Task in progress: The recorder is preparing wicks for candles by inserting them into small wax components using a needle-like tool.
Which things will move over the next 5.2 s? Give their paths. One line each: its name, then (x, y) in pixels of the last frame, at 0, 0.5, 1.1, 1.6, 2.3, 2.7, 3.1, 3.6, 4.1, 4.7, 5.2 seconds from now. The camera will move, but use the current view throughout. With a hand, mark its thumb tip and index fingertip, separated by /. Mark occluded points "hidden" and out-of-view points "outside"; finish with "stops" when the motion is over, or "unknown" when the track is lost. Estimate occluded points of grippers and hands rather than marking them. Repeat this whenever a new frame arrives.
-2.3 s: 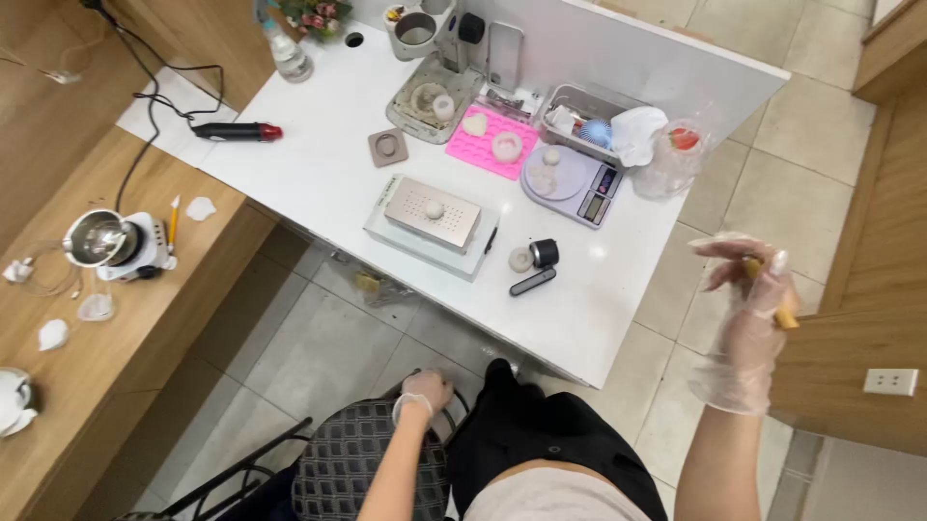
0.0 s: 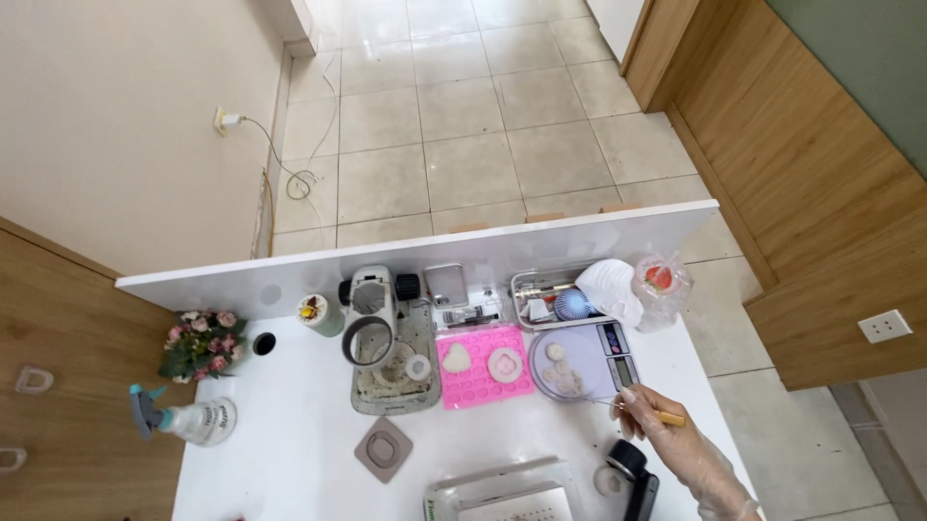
wooden-handled awl: (646, 412) (636, 452) outside outside outside outside outside outside outside outside outside
right hand: (625, 388)/(616, 423) (617, 421)/(610, 454) (646, 507)/outside outside outside outside outside outside outside outside outside

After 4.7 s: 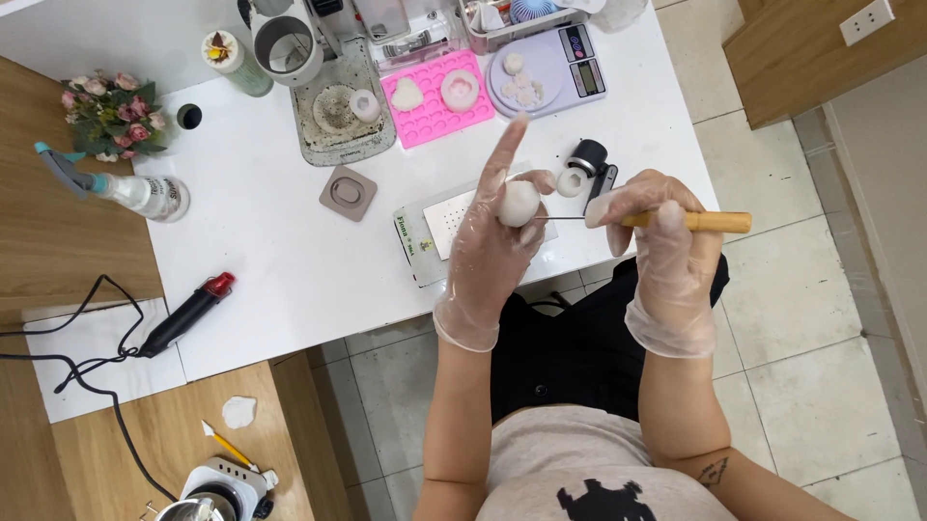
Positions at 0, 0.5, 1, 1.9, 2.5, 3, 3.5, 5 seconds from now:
wooden-handled awl: (640, 220) (648, 230) (626, 186) (625, 210) (632, 223) (619, 223) (609, 223) (659, 196)
round white wax piece: (517, 203) (516, 212) (531, 204) (521, 208) (525, 207) (524, 210) (521, 214) (476, 188)
left hand: (506, 184)/(521, 133) (487, 180)/(542, 148) (561, 207)/(545, 183) (550, 206)/(532, 162) (553, 196)/(542, 155) (546, 198)/(538, 158) (539, 202)/(533, 166) (452, 169)/(505, 158)
right hand: (672, 206)/(616, 222) (659, 206)/(629, 219) (627, 170)/(627, 174) (635, 194)/(630, 201) (636, 211)/(626, 207) (616, 211)/(609, 216) (586, 210)/(579, 221) (653, 191)/(677, 189)

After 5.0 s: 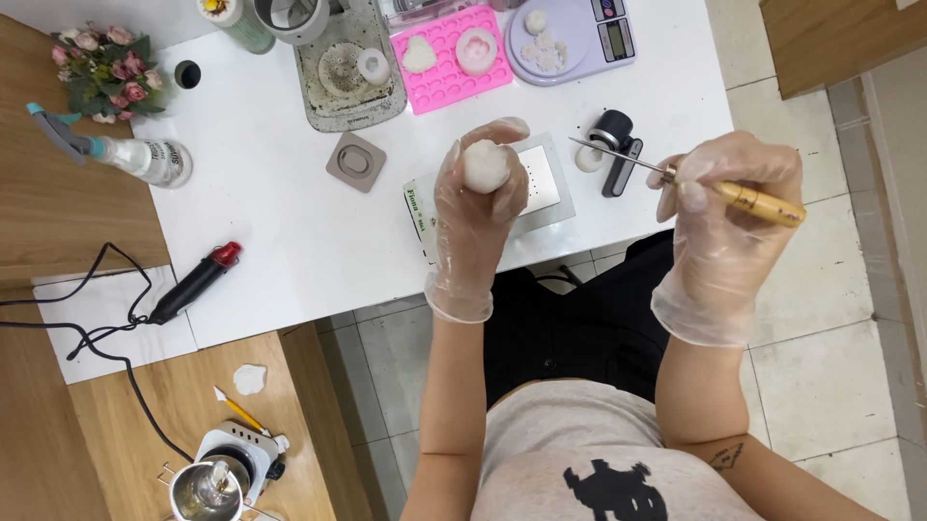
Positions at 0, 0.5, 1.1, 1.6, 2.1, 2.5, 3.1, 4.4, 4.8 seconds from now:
wooden-handled awl: (690, 181) (640, 229) (645, 225) (611, 228) (595, 208) (597, 203) (594, 202) (557, 184) (555, 184)
round white wax piece: (485, 166) (517, 142) (525, 144) (510, 145) (508, 145) (511, 150) (512, 151) (485, 120) (479, 121)
left hand: (460, 148)/(518, 135) (482, 95)/(556, 135) (491, 98)/(564, 141) (480, 103)/(537, 148) (488, 96)/(534, 157) (498, 101)/(535, 161) (497, 102)/(535, 160) (447, 101)/(495, 63) (442, 88)/(495, 95)
right hand: (684, 176)/(711, 174) (657, 246)/(647, 224) (654, 240)/(647, 221) (591, 221)/(613, 208) (581, 210)/(604, 195) (586, 197)/(613, 200) (579, 193)/(605, 205) (544, 195)/(565, 159) (552, 192)/(575, 193)

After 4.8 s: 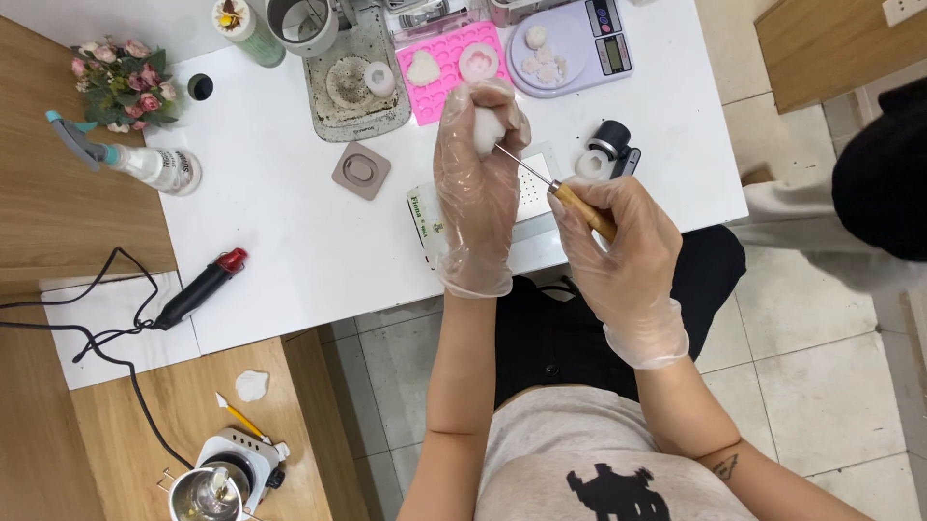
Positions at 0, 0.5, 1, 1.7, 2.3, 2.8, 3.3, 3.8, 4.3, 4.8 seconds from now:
wooden-handled awl: (559, 191) (563, 197) (562, 197) (566, 200) (563, 202) (608, 191) (630, 194) (594, 196) (589, 174) (571, 165)
round white wax piece: (487, 130) (495, 136) (496, 138) (505, 141) (505, 143) (554, 119) (593, 121) (557, 124) (524, 111) (511, 100)
left hand: (453, 99)/(502, 106) (469, 102)/(502, 114) (467, 104)/(505, 117) (478, 110)/(517, 124) (481, 111)/(515, 125) (529, 81)/(566, 105) (573, 68)/(609, 95) (533, 77)/(572, 106) (489, 77)/(539, 52) (489, 76)/(526, 46)
right hand: (556, 199)/(578, 200) (558, 205)/(576, 203) (557, 201)/(574, 200) (557, 202)/(574, 208) (554, 202)/(575, 202) (592, 189)/(620, 197) (611, 189)/(641, 204) (579, 190)/(608, 210) (606, 174)/(605, 140) (570, 171)/(554, 191)

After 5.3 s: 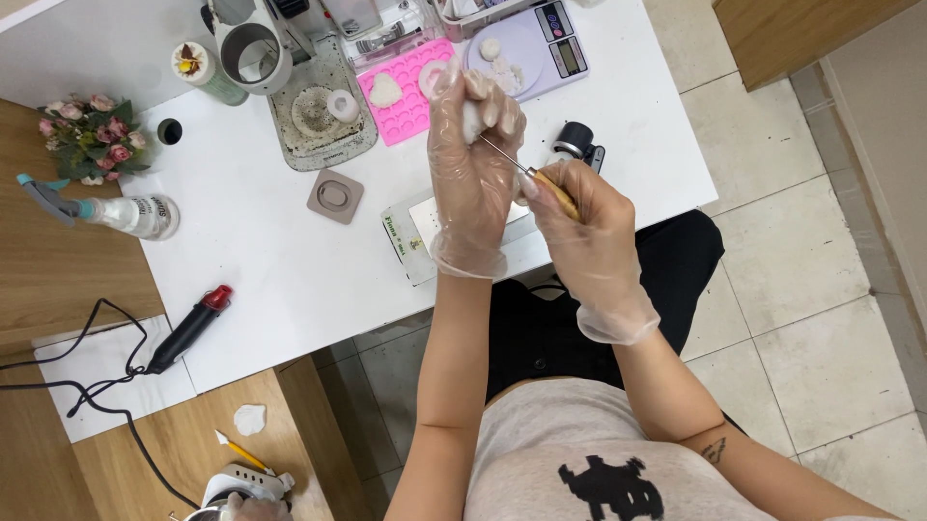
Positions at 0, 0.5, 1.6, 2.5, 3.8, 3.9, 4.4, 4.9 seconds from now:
round white wax piece: (469, 123) (481, 130) (485, 138) (491, 143) (494, 136) (480, 132) (467, 151) (478, 152)
left hand: (446, 83)/(478, 98) (448, 86)/(478, 122) (453, 100)/(481, 131) (464, 109)/(491, 136) (467, 108)/(496, 128) (453, 107)/(495, 108) (447, 111)/(469, 129) (460, 109)/(482, 147)
right hand: (528, 187)/(529, 192) (531, 189)/(529, 205) (521, 196)/(536, 209) (530, 186)/(540, 222) (535, 179)/(542, 219) (545, 169)/(533, 206) (510, 196)/(527, 190) (521, 195)/(530, 205)

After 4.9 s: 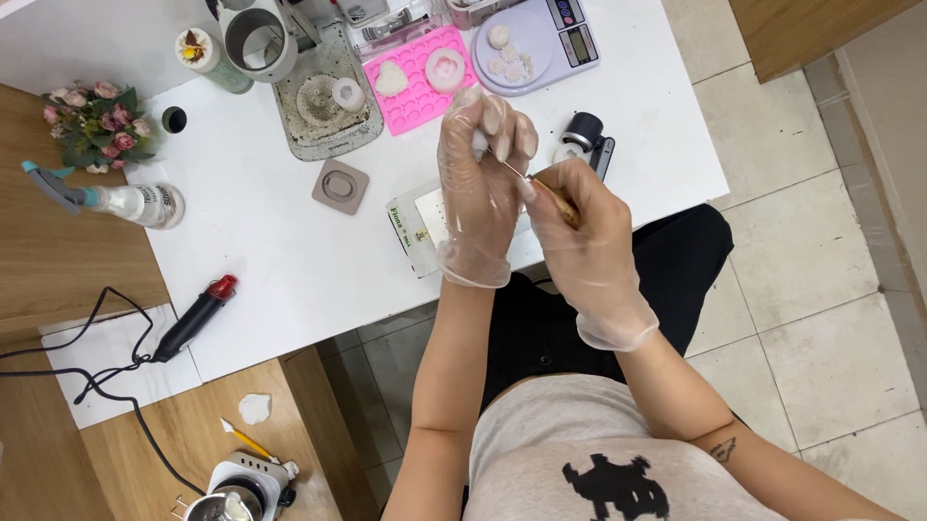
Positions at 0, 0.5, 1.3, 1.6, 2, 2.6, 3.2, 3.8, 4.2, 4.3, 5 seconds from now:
wooden-handled awl: (536, 184) hidden hidden (552, 210) (554, 206) (559, 193) (564, 181) (563, 180) (556, 167) (541, 178) (522, 193)
round white wax piece: (479, 143) (517, 174) (489, 173) (512, 169) (537, 165) (521, 160) (538, 156) (529, 160) (520, 144) (503, 152) (488, 170)
left hand: (461, 98)/(484, 138) (556, 135)/(553, 172) (536, 134)/(537, 175) (507, 115)/(517, 162) (544, 107)/(541, 154) (574, 127)/(568, 162) (506, 124)/(570, 137) (504, 143)/(502, 126) (438, 127)/(465, 129) (416, 120)/(467, 105) (446, 118)/(475, 138)
right hand: (524, 188)/(533, 198) (578, 195)/(534, 146) (562, 204)/(543, 195) (538, 212)/(559, 203) (564, 187)/(560, 201) (579, 185)/(546, 152) (581, 170)/(570, 176) (574, 163)/(566, 191) (567, 162)/(553, 190) (554, 173)/(541, 190) (539, 200)/(538, 228)

